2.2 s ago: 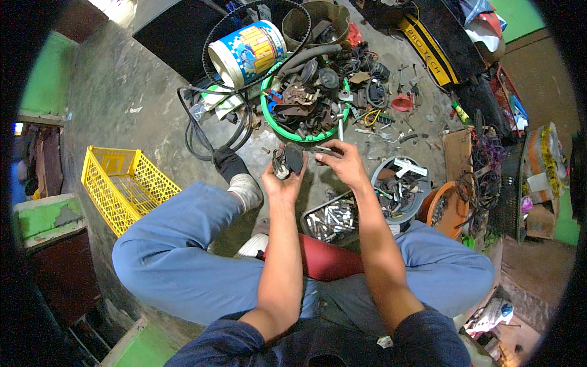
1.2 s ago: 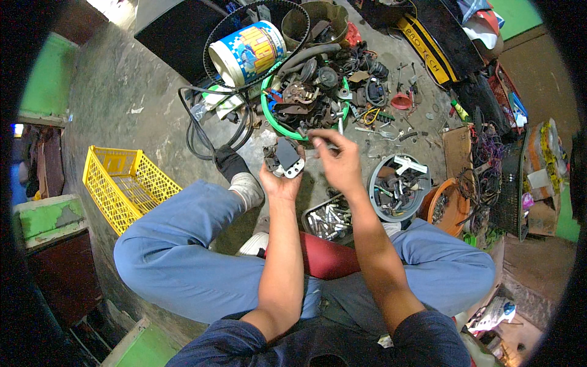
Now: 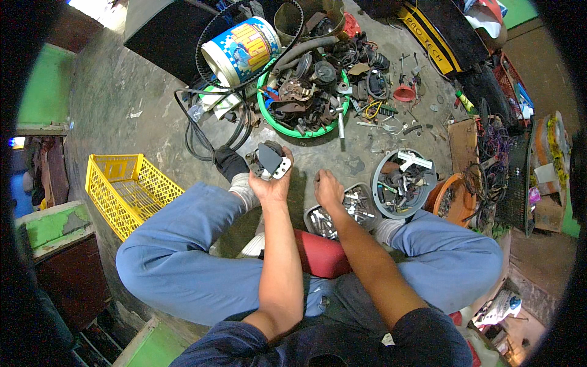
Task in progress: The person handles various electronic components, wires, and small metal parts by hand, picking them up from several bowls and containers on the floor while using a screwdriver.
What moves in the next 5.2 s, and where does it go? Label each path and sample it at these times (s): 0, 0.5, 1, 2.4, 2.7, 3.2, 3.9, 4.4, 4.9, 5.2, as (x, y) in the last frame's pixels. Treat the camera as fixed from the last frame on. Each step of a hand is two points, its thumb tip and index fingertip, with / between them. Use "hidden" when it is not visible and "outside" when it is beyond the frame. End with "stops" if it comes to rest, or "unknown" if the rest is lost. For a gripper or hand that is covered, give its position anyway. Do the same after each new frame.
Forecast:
handful of small scrap parts: (268, 163) (272, 163) (275, 163) (287, 158) (315, 159) (388, 175) (426, 214) (415, 204) (393, 198) (373, 167)
flat dark gray plate: (269, 158) (276, 159) (279, 158) (294, 155) (318, 154) (395, 175) (431, 216) (425, 208) (403, 203) (418, 195)
left hand: (252, 159)/(259, 144) (257, 160)/(263, 143) (260, 159)/(266, 144) (270, 152)/(279, 137) (297, 148)/(309, 135) (379, 157)/(396, 154) (426, 194)/(441, 197) (410, 185)/(427, 185) (400, 154)/(426, 165) (368, 127)/(404, 131)
right hand: (318, 182)/(320, 177) (320, 163)/(321, 155) (320, 149)/(323, 144) (330, 167)/(334, 164) (345, 153)/(350, 152) (445, 178)/(444, 179) (459, 209)/(459, 203) (425, 221)/(439, 201) (430, 212)/(449, 191) (446, 196)/(467, 176)

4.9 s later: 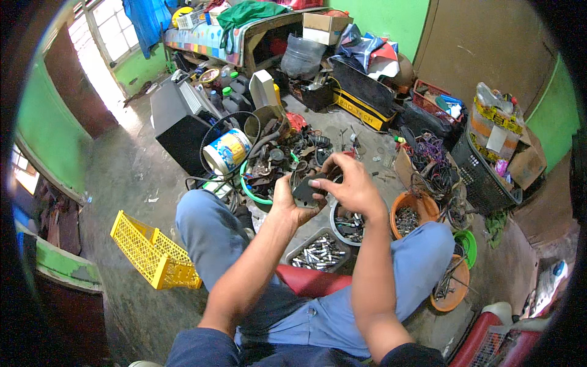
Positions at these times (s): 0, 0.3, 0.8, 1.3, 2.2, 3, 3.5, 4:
handful of small scrap parts: (306, 194) (284, 177) (295, 187) (303, 193) (302, 193) (312, 201) (305, 196) (279, 185)
flat dark gray plate: (307, 190) (287, 165) (328, 160) (324, 176) (309, 195) (320, 203) (313, 195) (287, 182)
short wire piece: hidden hidden hidden hidden hidden (320, 165) (323, 159) (339, 152)
left hand: (300, 168)/(315, 167) (275, 158)/(290, 153) (284, 167)/(302, 165) (298, 175)/(315, 167) (296, 176)/(310, 169) (308, 182)/(325, 183) (297, 176)/(314, 175) (267, 170)/(282, 164)
right hand: (316, 183)/(329, 171) (300, 160)/(313, 150) (342, 152)/(352, 149) (336, 165)/(340, 156) (317, 181)/(321, 167) (324, 162)/(330, 162) (329, 156)/(339, 157) (345, 154)/(355, 149)

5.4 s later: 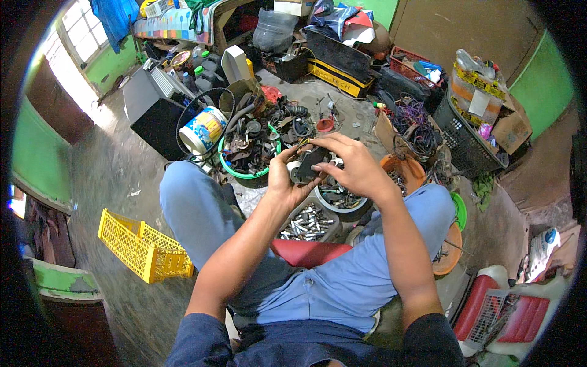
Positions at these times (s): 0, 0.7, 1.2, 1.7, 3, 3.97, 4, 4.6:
handful of small scrap parts: (301, 169) (295, 158) (294, 159) (296, 163) (300, 163) stops
flat dark gray plate: (312, 165) (321, 127) (340, 127) (339, 166) hidden hidden hidden hidden
round dark disc with center hole: hidden (305, 150) (305, 152) (307, 155) (313, 156) (323, 156) (323, 155) (340, 145)
left hand: (294, 147)/(311, 143) (283, 145)/(297, 137) (282, 146)/(296, 139) (284, 148)/(299, 143) (287, 148)/(304, 142) (293, 147)/(311, 147) stops
right hand: (319, 166)/(316, 142) (338, 146)/(343, 137) (347, 137)/(355, 130) (346, 157)/(351, 151) (330, 158)/(332, 143) (326, 171)/(328, 142) (327, 170)/(329, 141) (334, 161)/(349, 132)

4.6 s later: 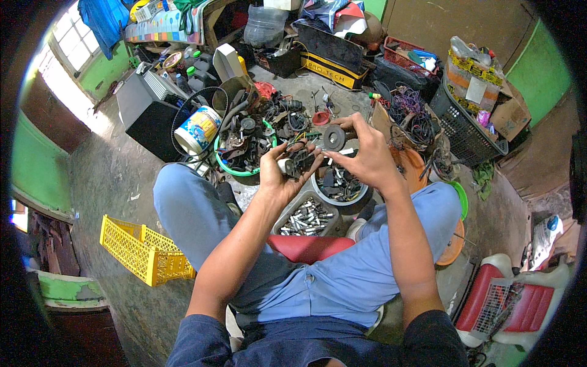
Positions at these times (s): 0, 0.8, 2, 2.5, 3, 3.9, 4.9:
handful of small scrap parts: (296, 162) (301, 170) (299, 170) (297, 169) (296, 169) (297, 169) (305, 176)
round dark disc with center hole: (334, 138) (340, 162) hidden hidden hidden hidden hidden
small black plastic part: hidden (305, 169) (307, 168) (320, 152) (337, 145) (352, 158) hidden
left hand: (285, 145)/(304, 140) (293, 151)/(309, 150) (295, 149)/(308, 150) (291, 149)/(307, 149) (291, 148)/(308, 147) (292, 150)/(310, 147) (307, 146)/(323, 152)
right hand: (329, 154)/(342, 123) (341, 170)/(347, 151) (318, 174)/(313, 160) (325, 162)/(328, 152) (337, 153)/(335, 130) (350, 165)/(355, 151) (333, 158)/(333, 151)

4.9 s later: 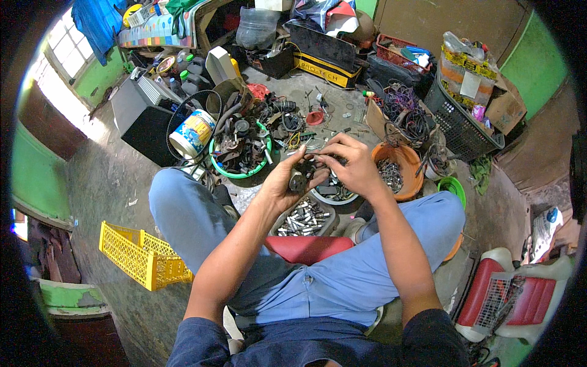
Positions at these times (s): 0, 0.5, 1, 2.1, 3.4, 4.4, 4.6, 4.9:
handful of small scrap parts: (299, 176) (297, 175) (297, 174) (297, 177) (302, 180) (312, 173) (323, 164) (338, 153)
thin black ring: (313, 161) (352, 123) (367, 125) hidden hidden hidden hidden hidden
small metal bolt: hidden hidden hidden hidden hidden (342, 137) (373, 132) (402, 138)
left hand: (300, 147)/(317, 152) (300, 151)/(312, 149) (298, 150)/(313, 152) (297, 156)/(314, 153) (306, 153)/(314, 155) (320, 150)/(327, 146) (332, 145)/(336, 139) (350, 134)/(351, 126)
right hand: (326, 157)/(326, 151) (360, 128)/(363, 119) (377, 127)/(381, 122) (332, 150)/(334, 146) (321, 167)/(317, 153) (349, 139)/(353, 138) (377, 136)/(382, 128) (404, 142)/(405, 131)

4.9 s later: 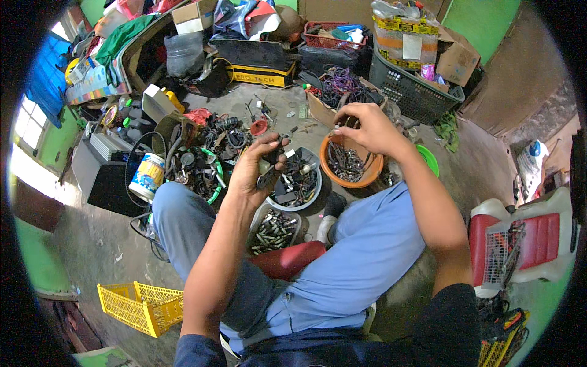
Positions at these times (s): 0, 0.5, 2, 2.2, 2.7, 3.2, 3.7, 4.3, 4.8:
handful of small scrap parts: (270, 167) (280, 175) (238, 181) (241, 178) (246, 174) (242, 178) (250, 180) (252, 181) (247, 178)
small dark connector: hidden hidden (239, 167) (238, 160) (247, 150) (278, 138) (289, 140) hidden hidden
left hand: (274, 145)/(277, 134) (279, 148)/(292, 145) (229, 159)/(239, 153) (229, 159)/(240, 151) (232, 160)/(246, 149) (236, 156)/(243, 149) (247, 153)/(254, 151) (246, 153)/(255, 153) (239, 159)/(255, 148)
right hand: (339, 132)/(338, 121) (349, 147)/(349, 135) (247, 169)/(238, 156) (247, 161)/(237, 152) (245, 137)/(244, 135) (275, 133)/(285, 132) (287, 146)/(291, 139) (263, 159)/(263, 152) (271, 143)/(263, 136)

